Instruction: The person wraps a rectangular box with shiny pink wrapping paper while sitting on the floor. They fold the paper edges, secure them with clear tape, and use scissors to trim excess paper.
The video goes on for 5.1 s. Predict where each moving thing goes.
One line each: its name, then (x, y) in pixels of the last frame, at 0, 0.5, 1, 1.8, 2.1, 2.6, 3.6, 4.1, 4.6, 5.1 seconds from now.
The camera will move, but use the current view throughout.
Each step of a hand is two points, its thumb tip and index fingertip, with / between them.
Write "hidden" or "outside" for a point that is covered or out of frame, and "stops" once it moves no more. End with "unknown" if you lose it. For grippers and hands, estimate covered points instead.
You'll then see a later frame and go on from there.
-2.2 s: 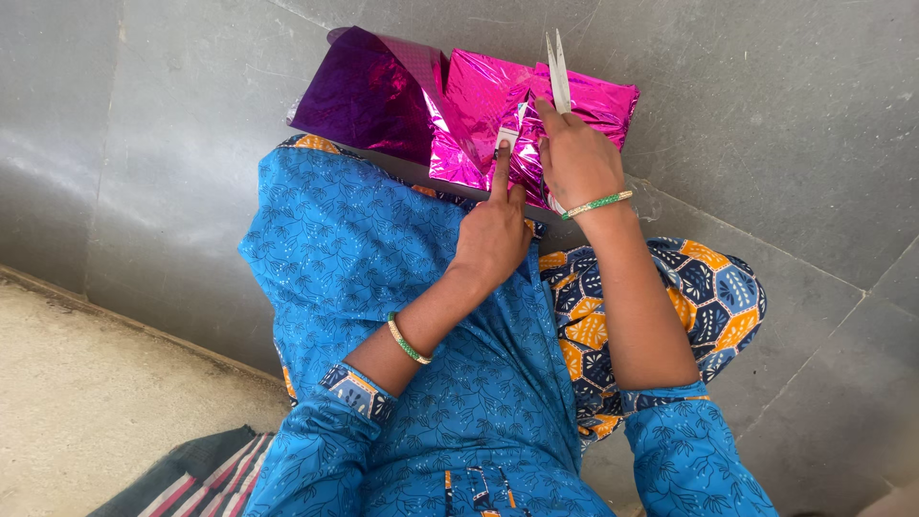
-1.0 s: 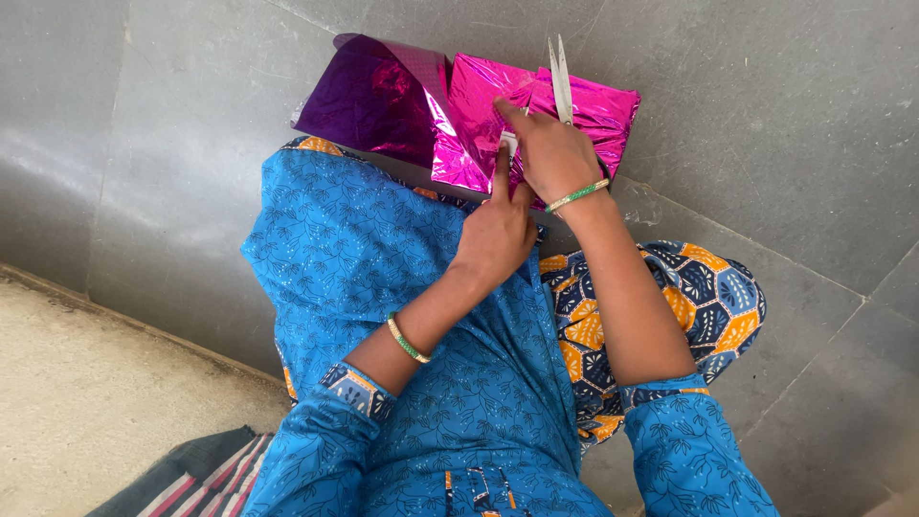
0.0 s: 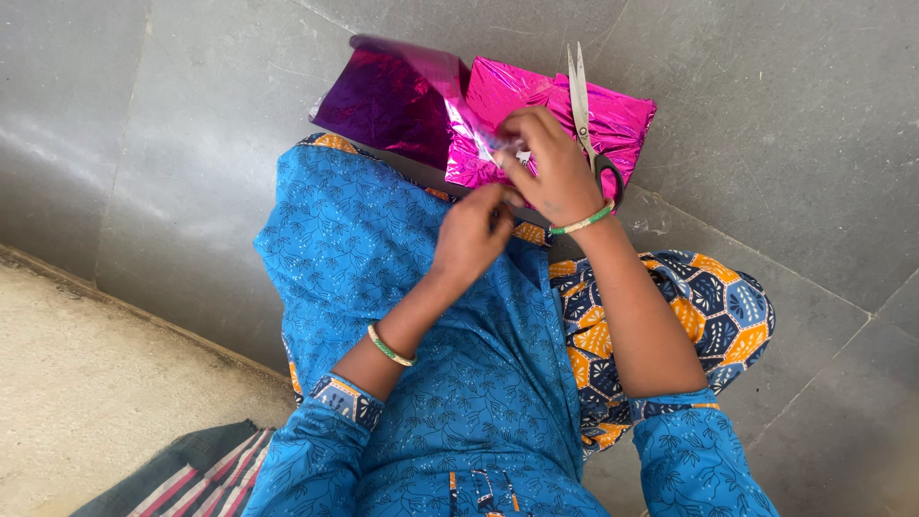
shiny pink wrapping paper: (478, 118) (475, 115) (488, 109) (499, 115) (503, 117) (500, 112) (506, 101) (513, 124) (511, 114) (508, 113)
left hand: (505, 212)/(513, 201) (411, 136)/(403, 102) (407, 93)/(400, 56) (391, 86)/(389, 83) (417, 139)/(412, 126) (420, 107)/(358, 5) (447, 77)/(434, 81) (448, 115)/(419, 79) (426, 93)/(418, 117) (420, 95)/(411, 129)
right hand: (495, 156)/(503, 129) (517, 143)/(518, 125) (519, 124)/(521, 123) (522, 126)/(520, 122) (519, 126)/(507, 115) (537, 120)/(531, 96) (504, 181)/(483, 117) (496, 205)/(459, 163) (486, 160)/(466, 120) (504, 181)/(500, 152)

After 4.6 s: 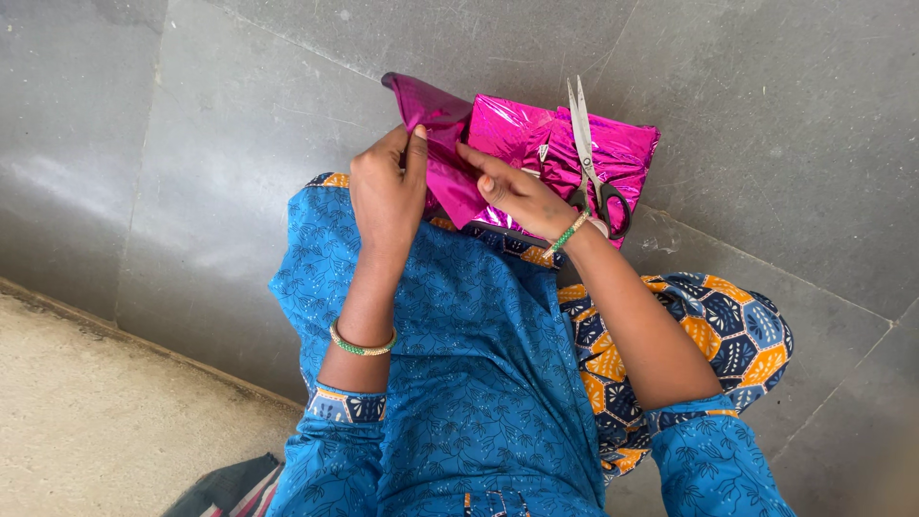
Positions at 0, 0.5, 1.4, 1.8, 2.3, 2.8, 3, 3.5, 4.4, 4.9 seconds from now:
shiny pink wrapping paper: (503, 141) (500, 139) (509, 133) (509, 138) (491, 142) (478, 147) (483, 146) (486, 144) (495, 136) (511, 142)
left hand: (420, 126)/(414, 149) (415, 128)/(409, 159) (533, 183)/(537, 153) (510, 235)/(499, 165) (412, 169)/(426, 164) (459, 192)/(463, 186) (462, 167)/(450, 150) (457, 148)/(436, 124) (478, 178)/(488, 156) (421, 140)/(403, 97)
right hand: (481, 185)/(462, 148) (501, 203)/(496, 176) (537, 127)/(535, 109) (533, 126)/(534, 101) (519, 157)/(509, 134) (499, 170)/(509, 148) (510, 149)/(521, 155) (509, 147)/(508, 148) (524, 137)/(537, 120) (480, 201)/(464, 166)

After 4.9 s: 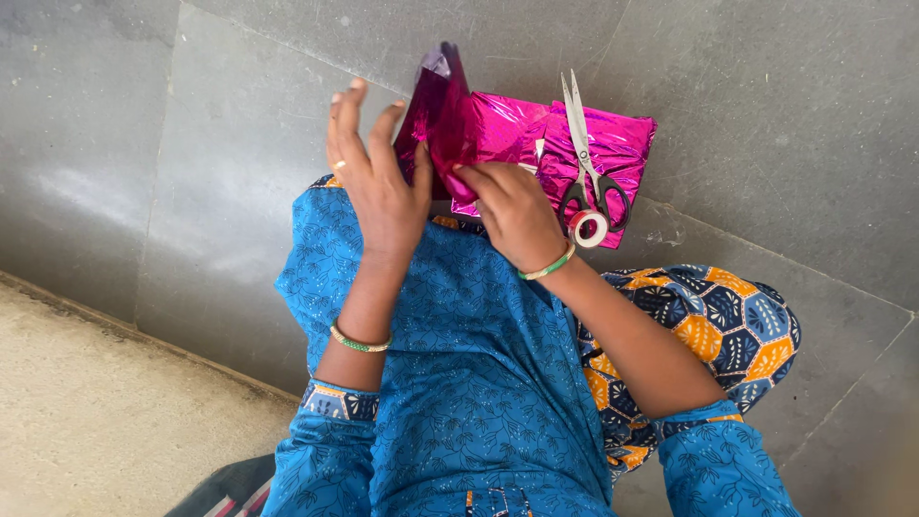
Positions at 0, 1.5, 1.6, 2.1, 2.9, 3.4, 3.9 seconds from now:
shiny pink wrapping paper: (505, 141) (505, 141) (503, 140) (504, 140) (524, 141) (519, 141) (516, 148)
left hand: (416, 142)/(393, 100) (417, 163)/(408, 161) (420, 153)/(410, 141) (399, 116)/(402, 107) (430, 112)/(432, 76) (449, 123)/(444, 84) (451, 143)/(441, 105)
right hand: (478, 201)/(460, 166) (458, 227)/(466, 210) (450, 238)/(460, 214) (451, 226)/(476, 155) (511, 151)/(457, 143) (516, 159)/(469, 142) (458, 214)/(474, 165)

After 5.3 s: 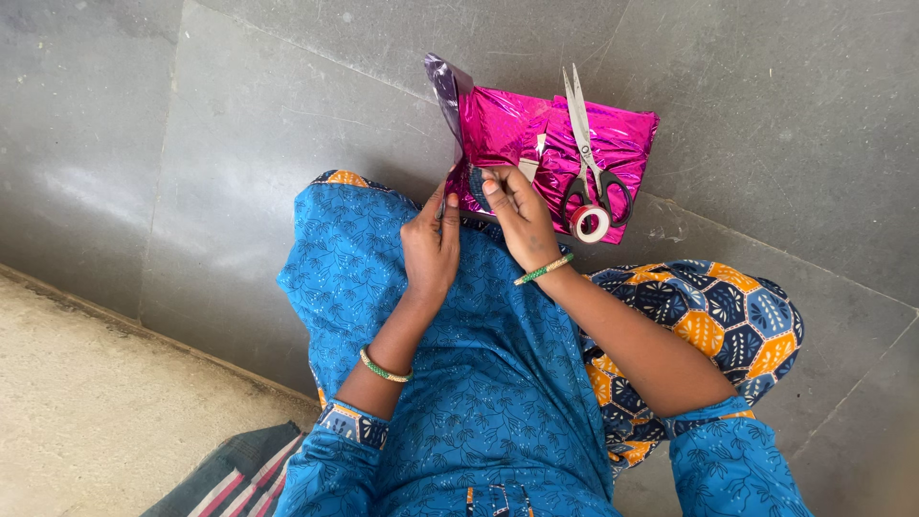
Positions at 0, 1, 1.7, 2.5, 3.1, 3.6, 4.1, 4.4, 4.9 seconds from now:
shiny pink wrapping paper: (514, 141) (509, 131) (510, 116) (519, 145) (515, 132) (509, 145) stops
left hand: (454, 192)/(449, 170) (468, 202)/(463, 173) (471, 206)/(465, 170) (487, 217)/(492, 168) (445, 184)/(443, 170) (430, 181)/(417, 161) (427, 188)/(415, 135) (428, 189)/(420, 132) (458, 193)/(464, 153)
right hand: (489, 185)/(481, 178) (497, 166)/(504, 157) (494, 151)/(491, 152) (514, 228)/(503, 208) (503, 188)/(493, 152) (479, 229)/(451, 187) (485, 220)/(471, 188) (475, 227)/(460, 180) (504, 241)/(483, 180)

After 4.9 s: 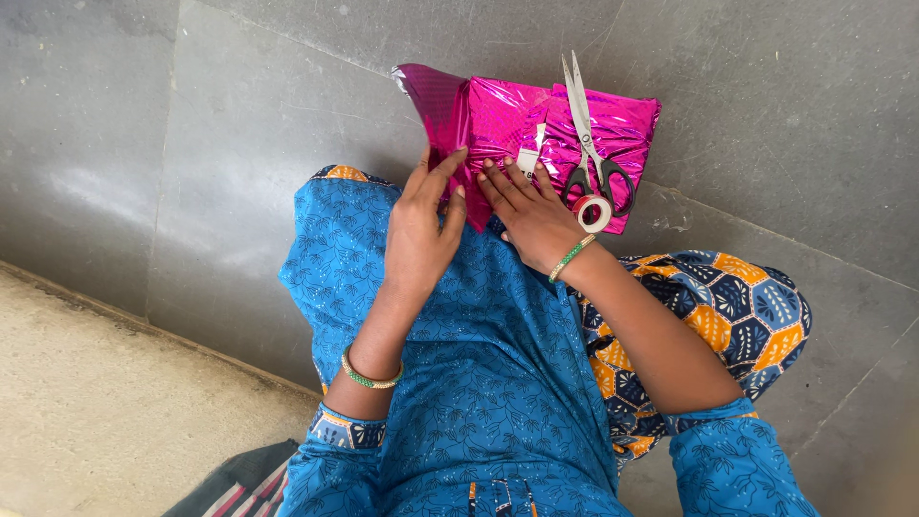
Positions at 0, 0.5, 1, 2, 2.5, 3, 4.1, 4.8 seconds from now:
left hand: (456, 189)/(461, 148) (443, 197)/(463, 146) (436, 182)/(433, 133) (461, 112)/(433, 82) (423, 92)/(445, 65) (442, 109)/(397, 21) (439, 179)/(433, 186) (495, 204)/(496, 171)
right hand: (505, 236)/(483, 174) (509, 256)/(483, 189) (491, 249)/(482, 191) (479, 232)/(478, 194) (476, 242)/(480, 216) (478, 219)/(483, 192) (471, 235)/(457, 202) (531, 137)/(533, 128)

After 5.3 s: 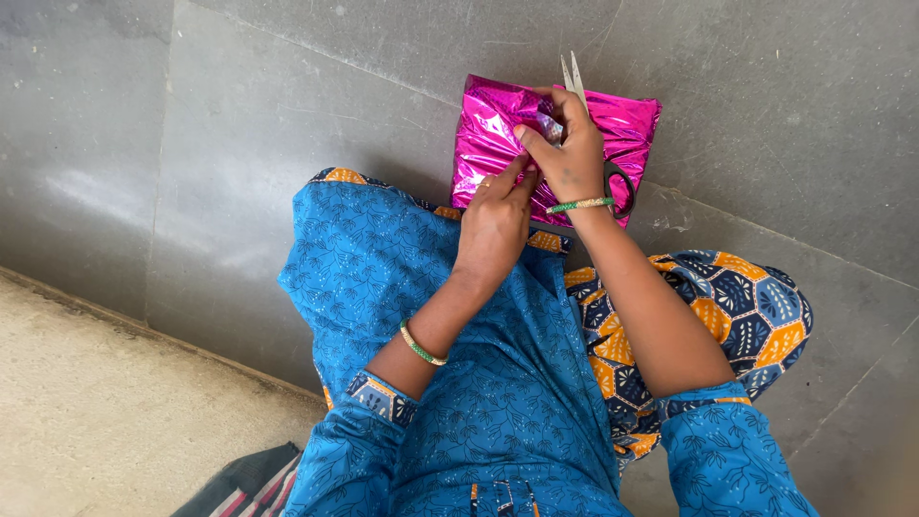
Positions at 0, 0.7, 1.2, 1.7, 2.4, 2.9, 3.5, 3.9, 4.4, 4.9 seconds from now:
shiny pink wrapping paper: (508, 141) (528, 146) (524, 145) (528, 144) (529, 149) (524, 141) (523, 147) stops
left hand: (521, 197)/(530, 166) (534, 226)/(510, 174) (520, 217)/(488, 145) (512, 217)/(525, 179) (527, 225)/(537, 205) (530, 230)/(520, 223) (521, 213)/(519, 214) (524, 223)/(522, 223) (530, 226)/(533, 219) (525, 228)/(544, 217)
right hand: (519, 129)/(537, 94) (544, 113)/(553, 82) (545, 125)/(559, 79) (545, 118)/(567, 77) (550, 118)/(563, 119) (553, 125)/(568, 129) (551, 114)/(564, 119) (545, 111)/(550, 118) (520, 127)/(546, 83) (543, 114)/(545, 91)

